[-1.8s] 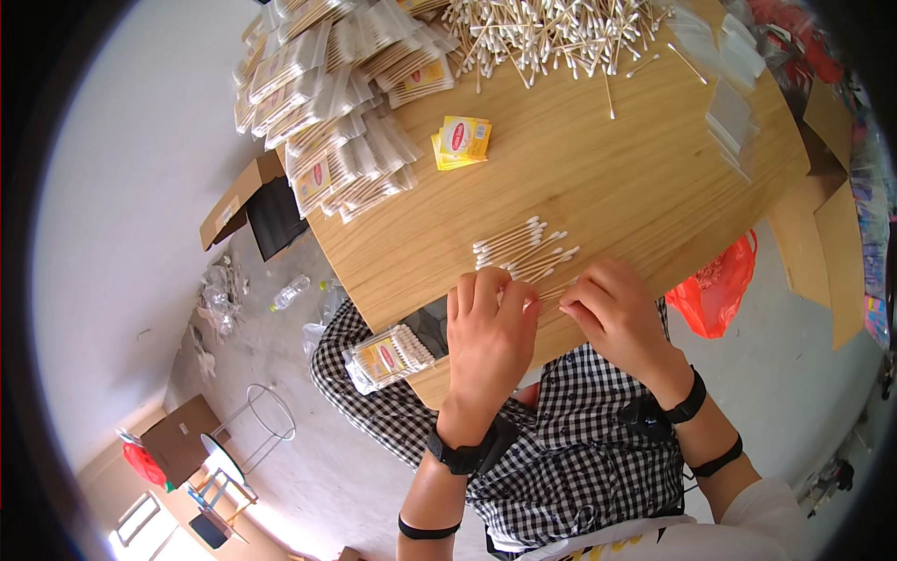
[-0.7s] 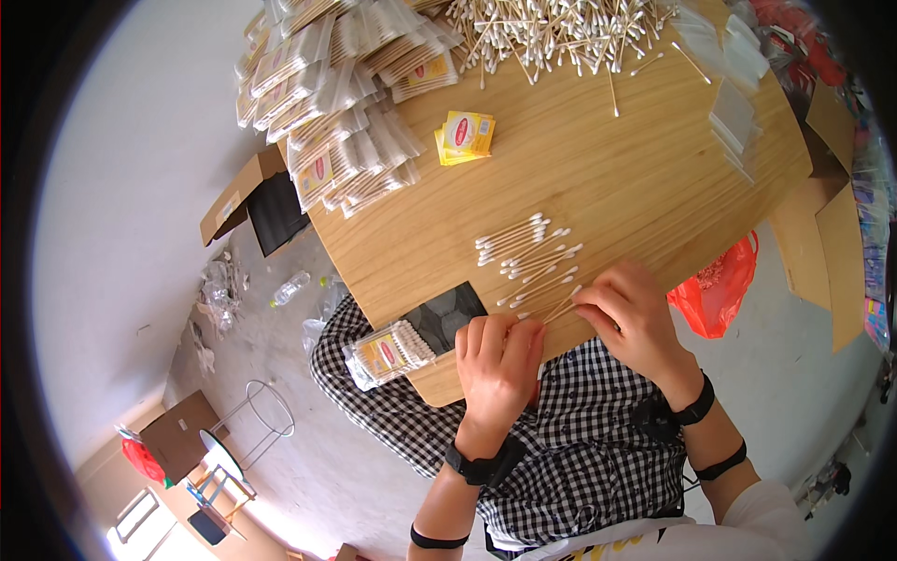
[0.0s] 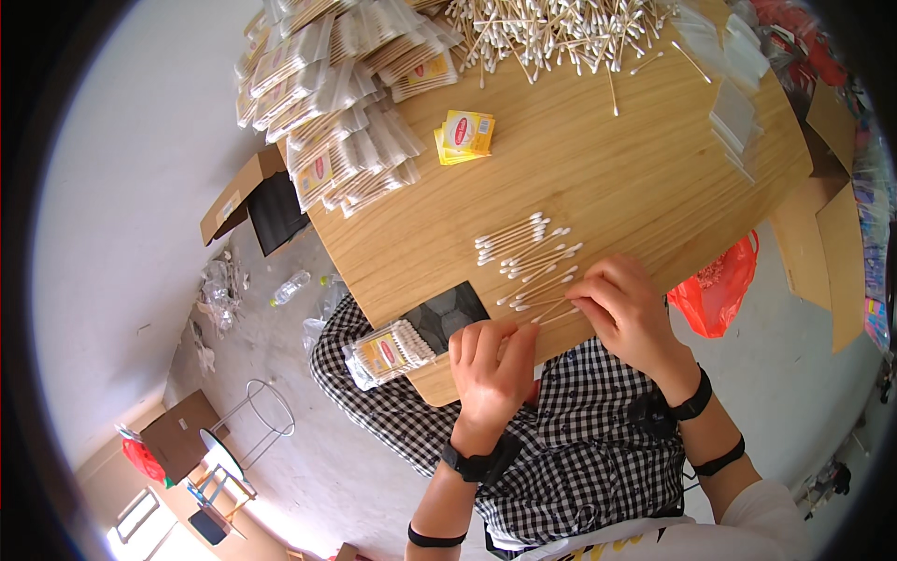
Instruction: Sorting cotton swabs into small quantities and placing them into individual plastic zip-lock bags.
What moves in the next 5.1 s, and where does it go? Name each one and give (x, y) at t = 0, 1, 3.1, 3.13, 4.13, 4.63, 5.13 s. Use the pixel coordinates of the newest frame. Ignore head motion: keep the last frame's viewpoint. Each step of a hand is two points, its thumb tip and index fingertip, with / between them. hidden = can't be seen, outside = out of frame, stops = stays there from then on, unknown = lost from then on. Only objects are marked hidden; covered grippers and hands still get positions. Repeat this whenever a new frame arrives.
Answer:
bunch of wooden cotton swabs: (534, 271) (530, 264) (530, 257) (530, 258) (531, 252) (525, 264) (520, 262)
left hand: (529, 334)/(532, 330) (532, 315)/(529, 314) (509, 293)/(505, 276) (512, 296)/(508, 274) unknown
right hand: (578, 302)/(583, 296) (577, 283)/(582, 281) (567, 282)/(570, 279) (568, 279)/(572, 275) (568, 268)/(577, 266) (617, 244)/(603, 194) (586, 220)/(549, 168)

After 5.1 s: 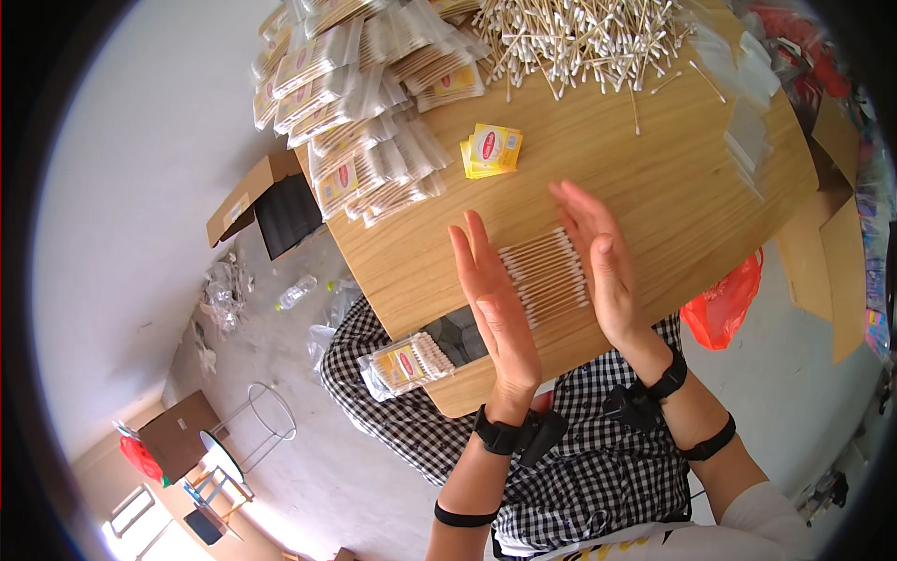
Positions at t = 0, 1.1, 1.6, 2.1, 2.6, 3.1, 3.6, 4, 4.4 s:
bunch of wooden cotton swabs: (544, 278) (563, 288) (563, 287) (563, 286) (563, 285) (563, 284) (563, 284) (566, 293) (569, 303)
right hand: (609, 238)/(572, 185) (658, 278)/(638, 217) (617, 293)/(605, 314) (611, 292)/(604, 308) (611, 288)/(598, 295) (610, 285)/(593, 285) (611, 277)/(597, 280) (606, 273)/(590, 276) (605, 268)/(587, 267)

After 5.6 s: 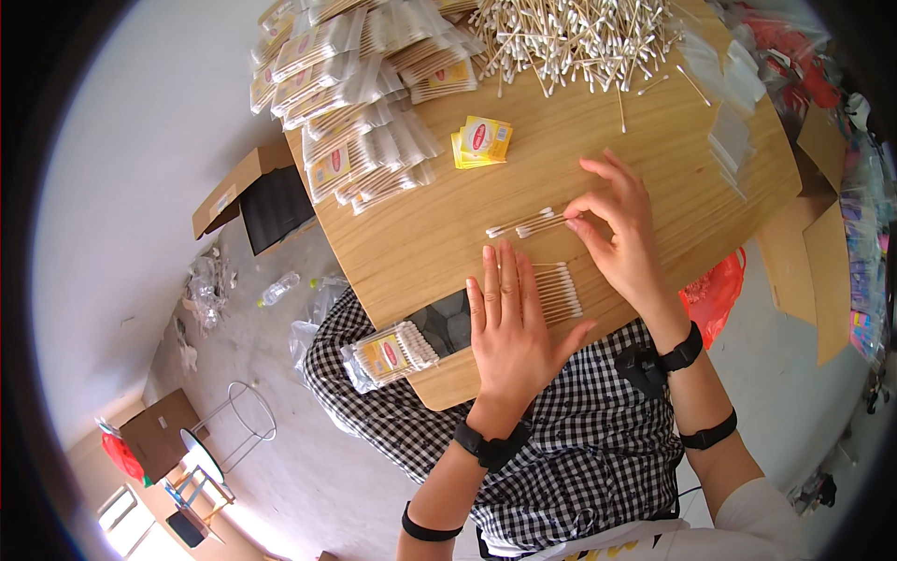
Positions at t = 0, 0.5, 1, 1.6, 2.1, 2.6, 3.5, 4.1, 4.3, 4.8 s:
clear zip-lock bag of swabs with yellow label: (387, 356) (387, 356) (387, 356) (387, 356) (417, 338) (417, 340) (415, 344) (402, 349) (403, 344) (459, 408)
bunch of wooden cotton swabs: (549, 292) (539, 297) (531, 318) (529, 315) (457, 318) (434, 330) (423, 337) (403, 349) hidden hidden
left hand: (589, 322)/(518, 255) (495, 325)/(467, 245) (500, 359)/(471, 285) (350, 361)/(326, 326) (372, 304)/(393, 323) (372, 303)/(400, 317) (431, 371)/(402, 319) (419, 363)/(398, 320) (412, 340)/(386, 317) (464, 410)/(440, 390)
right hand: (573, 221)/(576, 214) (594, 270)/(572, 226) (531, 270)/(531, 218) (526, 276)/(500, 228) (464, 277)/(431, 233) (441, 293)/(406, 251) (452, 311)/(431, 262) (412, 323)/(387, 280) (417, 332)/(402, 281) (498, 406)/(446, 361)

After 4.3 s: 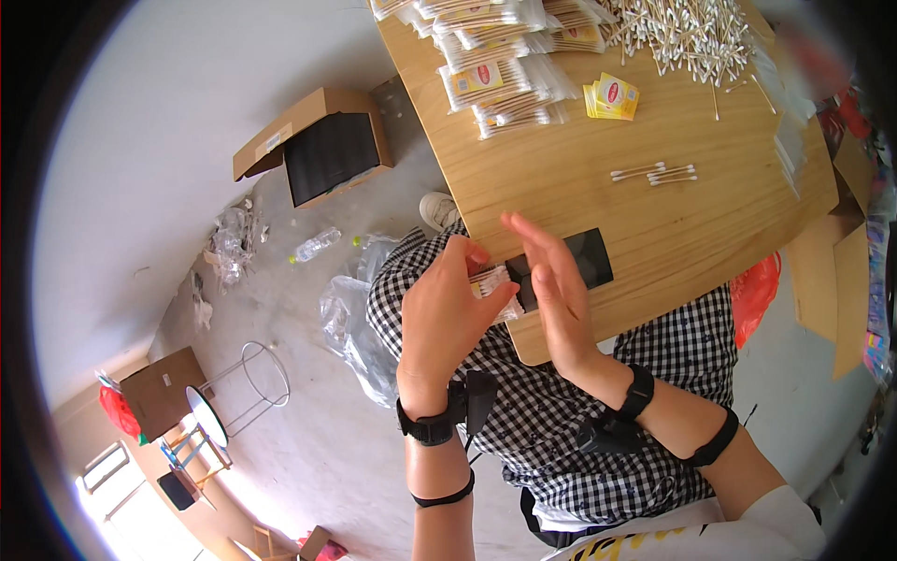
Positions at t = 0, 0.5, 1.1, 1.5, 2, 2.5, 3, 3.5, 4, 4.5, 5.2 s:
clear zip-lock bag of swabs with yellow label: (491, 295) (573, 357) (642, 286) (636, 290) (640, 291) (644, 289) (642, 285) (641, 283) (644, 287) (656, 292) (645, 286)
left hand: (507, 288)/(479, 262) (583, 356)/(564, 331) (655, 288)/(651, 265) (648, 287)/(649, 271) (644, 280)/(644, 264) (646, 285)/(643, 268) (637, 282)/(639, 259) (632, 284)/(634, 260) (637, 292)/(639, 267) (643, 289)/(643, 278) (631, 312)/(646, 303)
right hand: (542, 267)/(515, 219) (634, 344)/(563, 303) (674, 269)/(628, 250) (671, 274)/(627, 250) (662, 274)/(623, 257) (671, 271)/(628, 256) (659, 271)/(622, 250) (659, 266)/(622, 250) (675, 253)/(617, 254) (688, 255)/(612, 265) (700, 259)/(618, 262)

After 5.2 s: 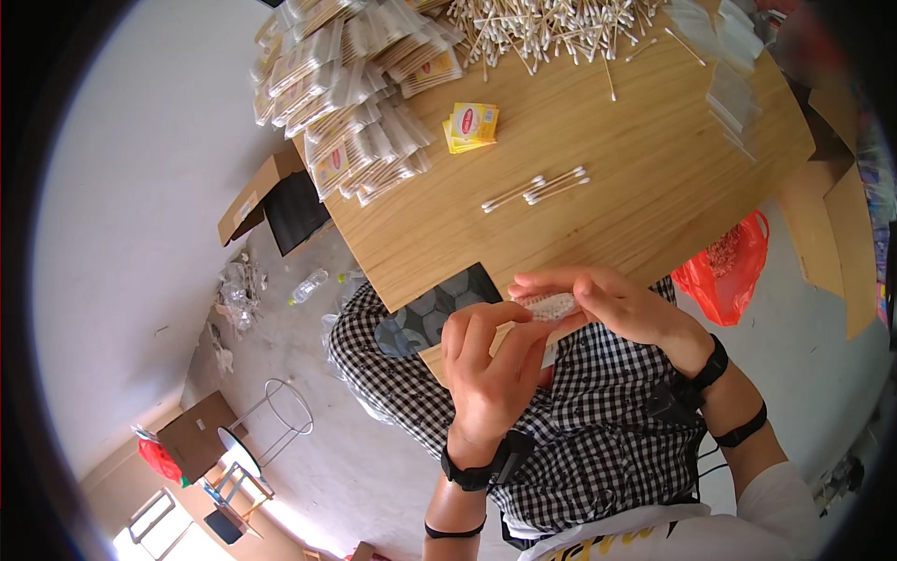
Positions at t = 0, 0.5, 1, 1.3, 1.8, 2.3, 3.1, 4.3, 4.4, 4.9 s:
left hand: (536, 333)/(542, 327) (536, 336)/(539, 330) (549, 328)/(537, 295) (550, 326)/(542, 295) (553, 320)/(542, 297) (541, 316)/(537, 305) (541, 321)/(536, 306) (528, 320)/(528, 295) (540, 324)/(529, 296) (540, 317)/(539, 300)
right hand: (582, 280)/(519, 286) (577, 268)/(520, 288) (578, 279)/(519, 291) (554, 330)/(527, 285) (567, 306)/(553, 287) (564, 299)/(560, 295) (556, 303)/(551, 293) (558, 294)/(550, 284) (559, 300)/(548, 288) (561, 298)/(554, 293)

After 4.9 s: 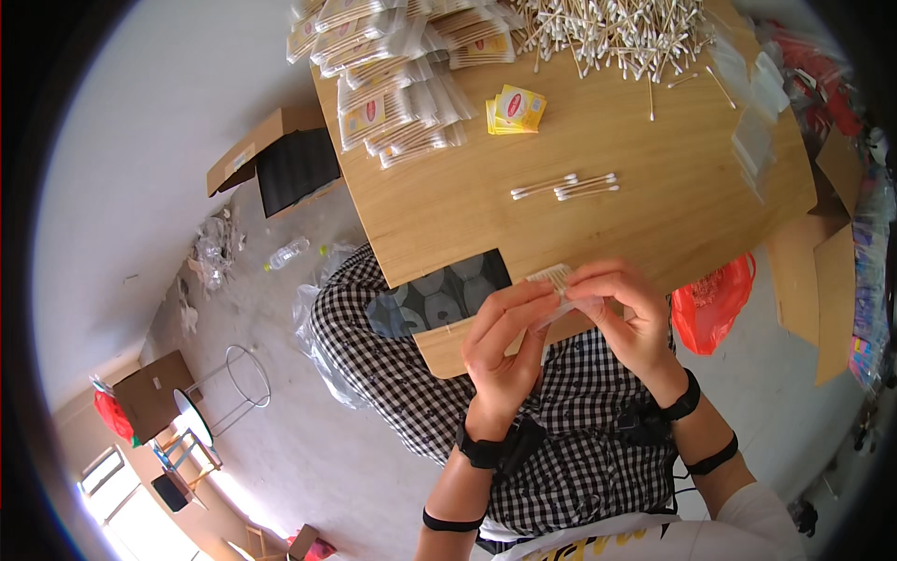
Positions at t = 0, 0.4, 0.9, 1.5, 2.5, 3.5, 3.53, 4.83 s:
clear zip-lock bag of swabs with yellow label: (558, 292) (556, 292) (555, 294) (562, 300) (573, 372) (573, 364) (573, 364) (539, 366)
left hand: (548, 314)/(554, 296) (553, 311)/(553, 294) (549, 315)/(547, 301) (562, 321)/(562, 307) (589, 432)/(538, 336) (570, 404)/(504, 328) (570, 403)/(504, 328) (499, 379)/(493, 357)
right hand: (575, 298)/(571, 291) (578, 299)/(575, 296) (583, 308)/(578, 308) (587, 308)/(585, 304) (604, 296)/(591, 319) (635, 310)/(620, 327) (636, 311)/(621, 328) (566, 385)/(581, 329)

